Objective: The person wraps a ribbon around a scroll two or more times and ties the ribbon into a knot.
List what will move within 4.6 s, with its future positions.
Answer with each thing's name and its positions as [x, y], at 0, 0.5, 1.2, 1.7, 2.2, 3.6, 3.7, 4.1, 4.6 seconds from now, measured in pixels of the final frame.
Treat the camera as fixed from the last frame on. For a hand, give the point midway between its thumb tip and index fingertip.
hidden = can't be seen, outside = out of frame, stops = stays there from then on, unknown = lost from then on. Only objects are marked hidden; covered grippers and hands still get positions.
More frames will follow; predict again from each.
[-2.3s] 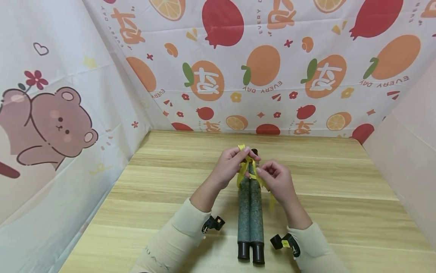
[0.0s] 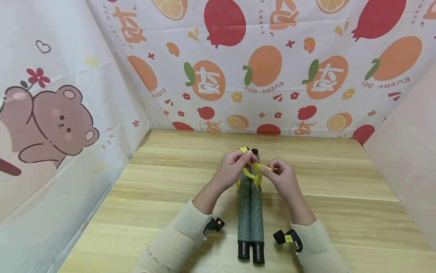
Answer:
yellow ribbon: [252, 168] [253, 163] [250, 176] [250, 181] stops
left hand: [243, 157] [229, 151] [205, 149] [195, 153] [192, 155] [187, 158] [188, 158] [188, 157] [178, 155]
right hand: [254, 170] [273, 165] [284, 168] [293, 172] [297, 174] [300, 177] [300, 178] [295, 177] [302, 176]

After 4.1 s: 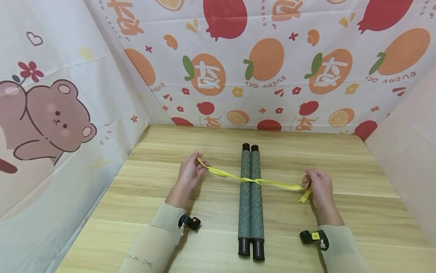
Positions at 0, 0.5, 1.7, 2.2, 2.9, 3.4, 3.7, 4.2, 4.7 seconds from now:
left hand: [187, 153] [177, 151] [221, 172] [229, 184] [223, 193] [233, 184] [236, 177] [239, 172] [242, 171]
right hand: [296, 174] [303, 173] [268, 171] [252, 177] [253, 184] [253, 185] [253, 185] [256, 173] [249, 158]

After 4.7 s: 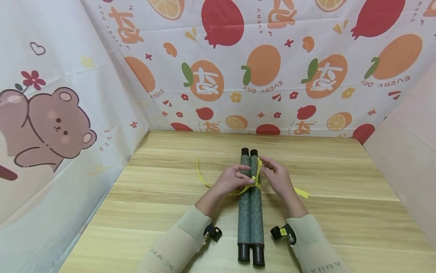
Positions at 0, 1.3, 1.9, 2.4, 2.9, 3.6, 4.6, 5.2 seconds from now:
yellow ribbon: [255, 183] [243, 174] [246, 178] [242, 180] [241, 181] [246, 184] stops
left hand: [241, 175] [239, 180] [231, 178] [203, 161] [175, 148] [237, 176] [241, 173] [237, 172]
right hand: [248, 161] [229, 168] [236, 177] [236, 176] [236, 174] stops

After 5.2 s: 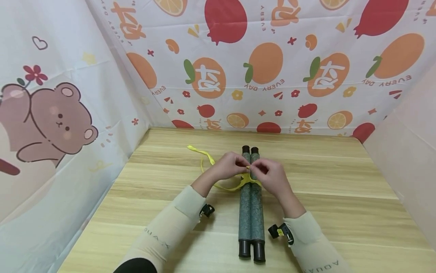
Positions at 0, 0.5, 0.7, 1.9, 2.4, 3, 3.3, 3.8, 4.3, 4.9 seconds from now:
left hand: [239, 169] [238, 170] [239, 171] [236, 166] [233, 163] [207, 163] [204, 169] unknown
right hand: [237, 170] [211, 194] [211, 194] [234, 163] [234, 167] [234, 167] [235, 167] [235, 168] [233, 170] [242, 192]

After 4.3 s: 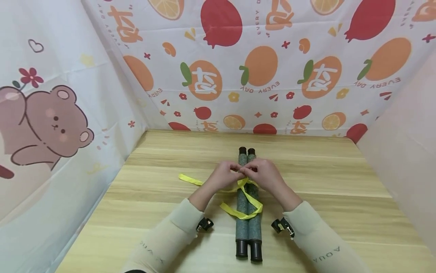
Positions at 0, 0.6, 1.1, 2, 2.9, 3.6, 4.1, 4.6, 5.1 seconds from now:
right hand: [231, 171] [239, 193] [241, 205] [245, 182] [244, 183] [239, 180] [236, 176] stops

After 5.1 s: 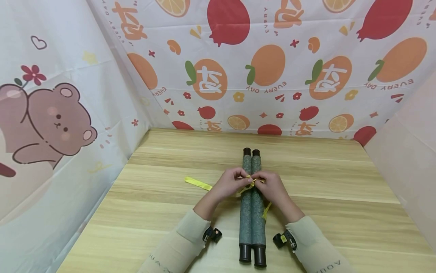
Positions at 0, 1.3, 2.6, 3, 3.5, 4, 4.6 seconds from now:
left hand: [240, 181] [241, 183] [240, 181] [240, 182] [234, 180] [229, 180] [228, 179]
right hand: [241, 179] [242, 179] [242, 179] [239, 181] [248, 178] [250, 179] [247, 176]

